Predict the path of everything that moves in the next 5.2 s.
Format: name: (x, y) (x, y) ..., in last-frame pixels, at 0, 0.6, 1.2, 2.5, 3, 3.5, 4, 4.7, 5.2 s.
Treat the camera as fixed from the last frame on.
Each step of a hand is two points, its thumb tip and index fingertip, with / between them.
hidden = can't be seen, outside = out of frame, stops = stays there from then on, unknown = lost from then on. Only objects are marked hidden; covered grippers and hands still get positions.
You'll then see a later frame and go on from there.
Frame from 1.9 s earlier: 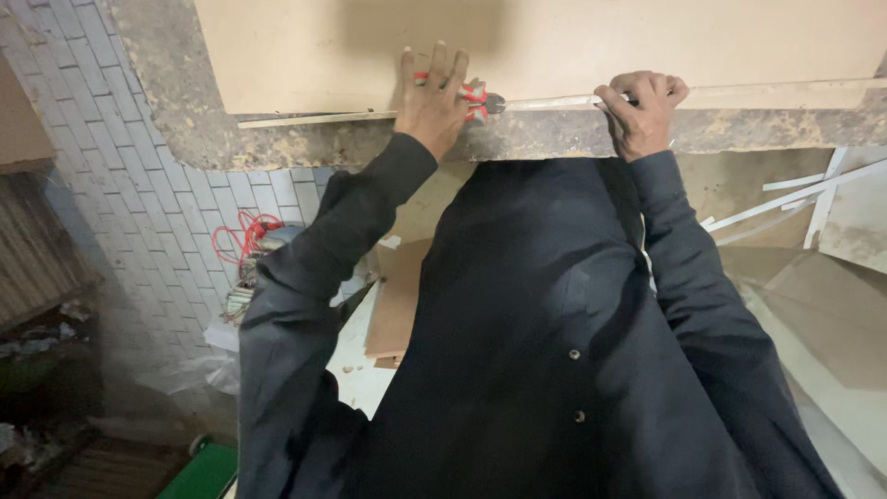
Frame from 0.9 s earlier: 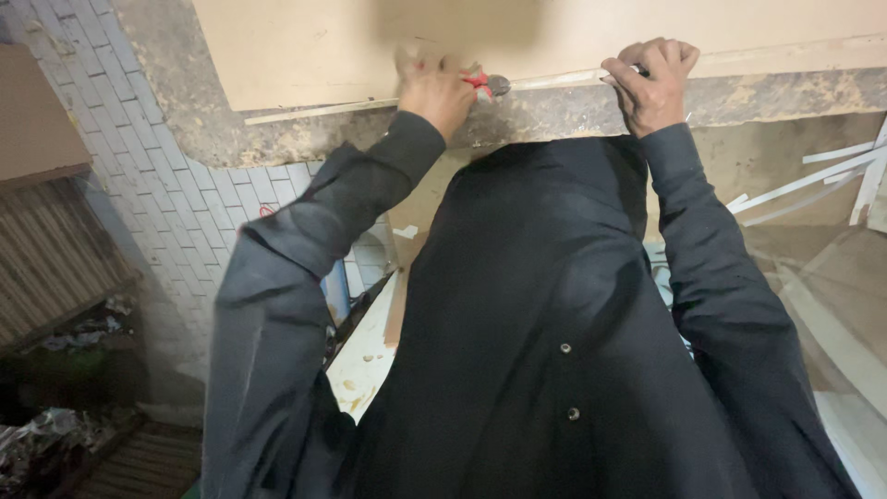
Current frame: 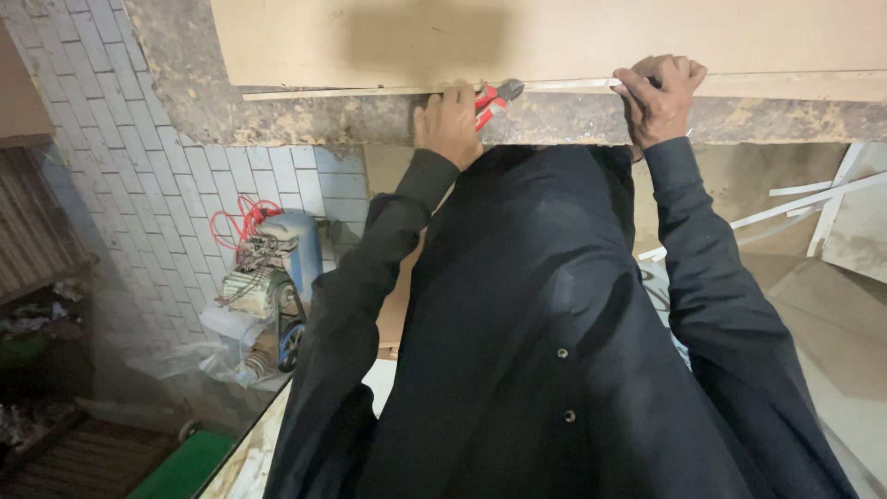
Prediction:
red-handled cutting pliers: (491, 101) (497, 101) (479, 78) (463, 90) (464, 98) (467, 86) (381, 179) (350, 164) (521, 116)
long thin wooden strip: (571, 85) (564, 79) (563, 76) (550, 79) (544, 77) (555, 80) (544, 84) (533, 83) (527, 82)
left hand: (468, 134)/(464, 95) (470, 142)/(473, 98) (465, 86)/(454, 85) (439, 114)/(440, 104) (445, 134)/(446, 128) (459, 122)/(470, 105) (379, 202)/(382, 174) (376, 185)/(370, 147) (513, 169)/(508, 124)
right hand: (615, 86)/(617, 73) (609, 82)/(608, 66) (603, 78)/(604, 63) (588, 83)/(586, 66) (585, 81)/(584, 66) (594, 78)/(588, 62) (594, 92)/(590, 77) (597, 90)/(599, 78) (596, 82)/(598, 70)

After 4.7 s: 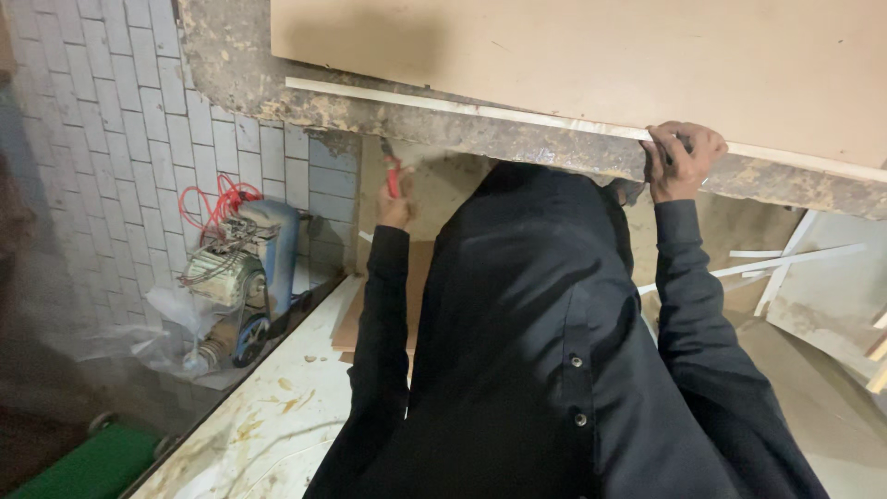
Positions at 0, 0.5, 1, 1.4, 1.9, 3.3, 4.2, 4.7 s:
red-handled cutting pliers: (392, 169) (571, 153) (428, 127) (335, 104) (333, 93) (334, 118) (337, 135) (322, 124)
long thin wooden strip: (588, 126) (585, 123) (560, 114) (444, 112) (444, 120) (453, 142) (446, 142) (441, 141)
left hand: (414, 193)/(415, 156) (554, 200)/(556, 159) (436, 161)/(434, 145) (333, 131)/(331, 113) (326, 120)/(325, 105) (321, 119)/(319, 110) (323, 161)/(328, 156) (307, 131)/(306, 128)
right hand: (646, 143)/(652, 132) (649, 135)/(655, 125) (506, 121)/(505, 79) (428, 112)/(412, 89) (403, 112)/(392, 89) (379, 137)/(374, 123) stops

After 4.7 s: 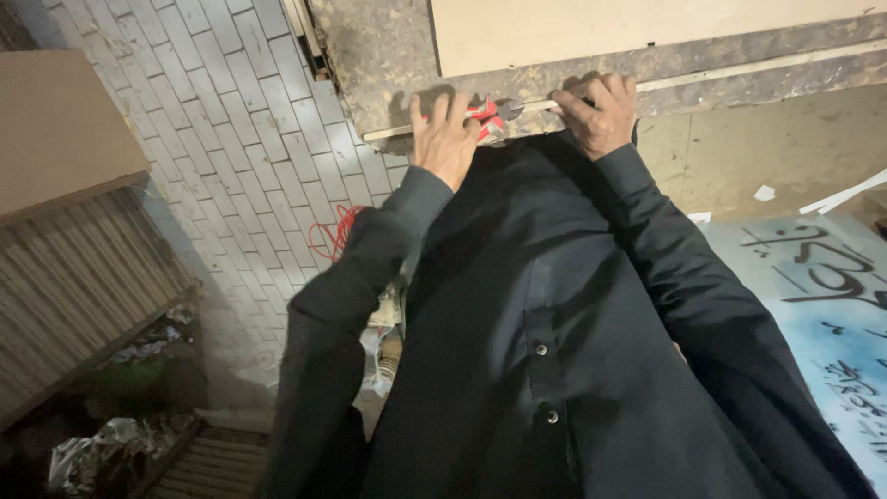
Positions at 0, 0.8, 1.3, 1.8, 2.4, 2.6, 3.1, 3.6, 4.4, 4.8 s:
red-handled cutting pliers: (488, 118) (491, 108) (505, 131) (534, 141) (493, 117) (498, 103) (500, 93) (499, 92) (508, 126) (517, 126)
long thin wooden strip: (651, 85) (650, 86) (655, 80) (670, 72) (673, 72) (669, 74) (660, 83) (661, 83) (668, 77) (672, 74)
left hand: (475, 133)/(470, 130) (471, 125)/(464, 120) (498, 167)/(494, 159) (515, 175)/(522, 155) (485, 133)/(484, 126) (482, 117)/(475, 119) (485, 105)/(472, 100) (481, 99)/(468, 96) (490, 170)/(492, 148) (516, 155)/(505, 145)
right hand: (553, 111)/(554, 93) (556, 110)/(552, 95) (559, 105)/(559, 92) (564, 118)/(563, 88) (575, 111)/(574, 89) (577, 100)/(564, 86) (570, 107)/(558, 94) (572, 110)/(558, 98) (573, 104)/(563, 92) (576, 104)/(565, 89)

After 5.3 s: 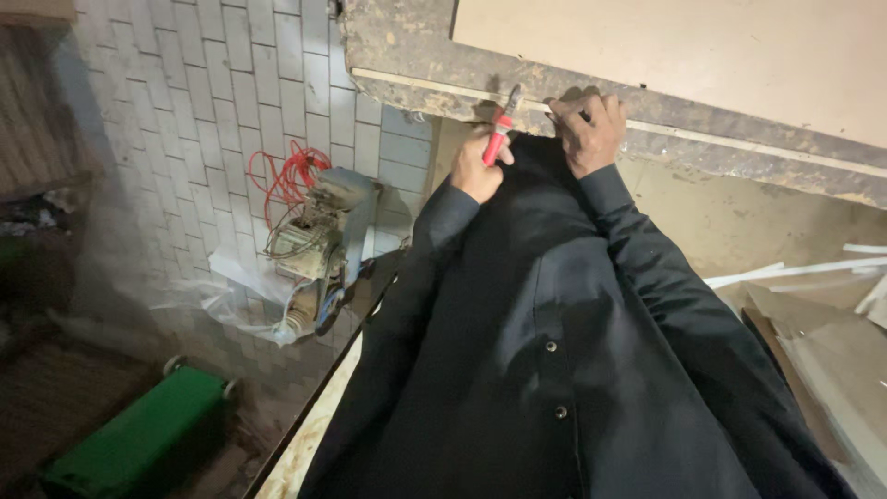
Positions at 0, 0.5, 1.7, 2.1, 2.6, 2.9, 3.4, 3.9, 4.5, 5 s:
red-handled cutting pliers: (502, 125) (392, 159) (395, 143) (389, 90) (391, 80) (393, 77) (385, 84) (389, 97) (387, 83) (389, 76)
long thin wooden strip: (643, 126) (631, 122) (614, 123) (609, 123) (605, 126) (603, 127) (595, 126) (600, 126) stops
left hand: (490, 163)/(505, 147) (398, 198)/(393, 163) (376, 159)/(380, 147) (373, 101)/(369, 91) (370, 90)/(361, 81) (378, 87)/(370, 78) (360, 92)/(348, 94) (379, 121)/(381, 120) (369, 90)/(361, 86) (368, 83)/(358, 72)
right hand: (555, 118)/(552, 104) (520, 116)/(512, 91) (453, 148)/(451, 133) (463, 107)/(455, 81) (471, 111)/(458, 85) (474, 114)/(457, 87) (465, 115)/(451, 87) (471, 117)/(454, 89) stops

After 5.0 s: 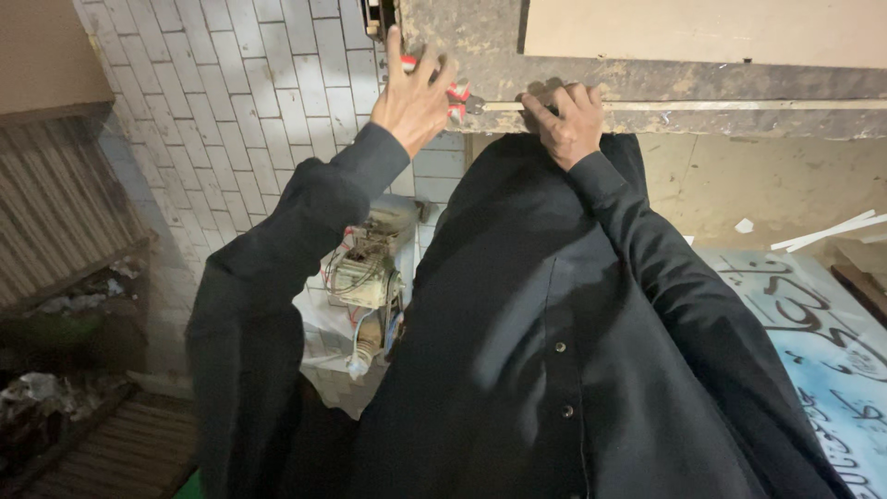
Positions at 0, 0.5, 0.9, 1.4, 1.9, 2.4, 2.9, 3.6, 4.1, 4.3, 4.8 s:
red-handled cutting pliers: (455, 98) (448, 117) (464, 135) (461, 125) (460, 130) (466, 121) (473, 134) (466, 120) (377, 153) (397, 140) (368, 124)
long thin wooden strip: (693, 105) (691, 106) (695, 103) (706, 99) (708, 100) (708, 100) (715, 97) (711, 98) (829, 96) (826, 91) outside
left hand: (434, 110)/(423, 102) (433, 138)/(430, 138) (461, 156)/(463, 150) (447, 160)/(450, 138) (447, 176)/(450, 146) (458, 166)/(460, 148) (467, 172)/(476, 151) (469, 154)/(482, 143) (388, 127)/(401, 118) (399, 119)/(415, 112) (411, 86)/(404, 83)
right hand: (543, 117)/(522, 96) (541, 122)/(525, 97) (541, 116)/(528, 95) (552, 112)/(532, 90) (541, 114)/(531, 93) (543, 111)/(532, 90) (541, 116)/(529, 94) (544, 114)/(531, 93) (693, 95)/(750, 47) (854, 92)/outside outside

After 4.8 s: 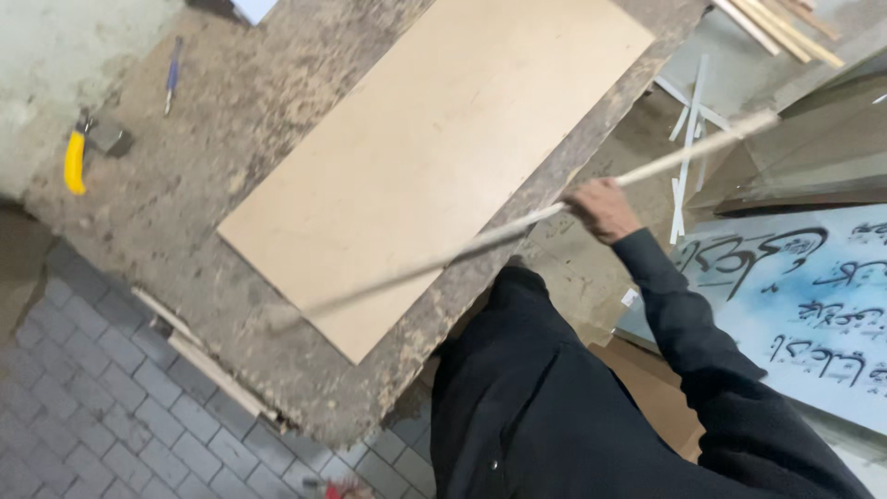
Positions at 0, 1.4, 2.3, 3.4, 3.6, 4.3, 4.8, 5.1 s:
red-handled cutting pliers: (333, 488) (501, 346) (442, 279) (445, 305) (454, 322) (466, 237) (531, 154) (528, 156)
long thin wooden strip: (541, 215) outside stops
beige rectangular board: (437, 146) (437, 146) (456, 122) (446, 142) (447, 161) (464, 157) (467, 140) (467, 140)
small black hand tool: hidden outside hidden (588, 32) (586, 48) (566, 89) (582, 79) (591, 79)
left hand: (341, 435)/(337, 437) (486, 337)/(495, 335) (449, 249)/(436, 265) (454, 271)/(431, 289) (463, 293)/(441, 307) (492, 225)/(470, 226) (554, 151)/(537, 144) (550, 153)/(536, 147)
right hand: (559, 208)/(560, 199) outside unknown

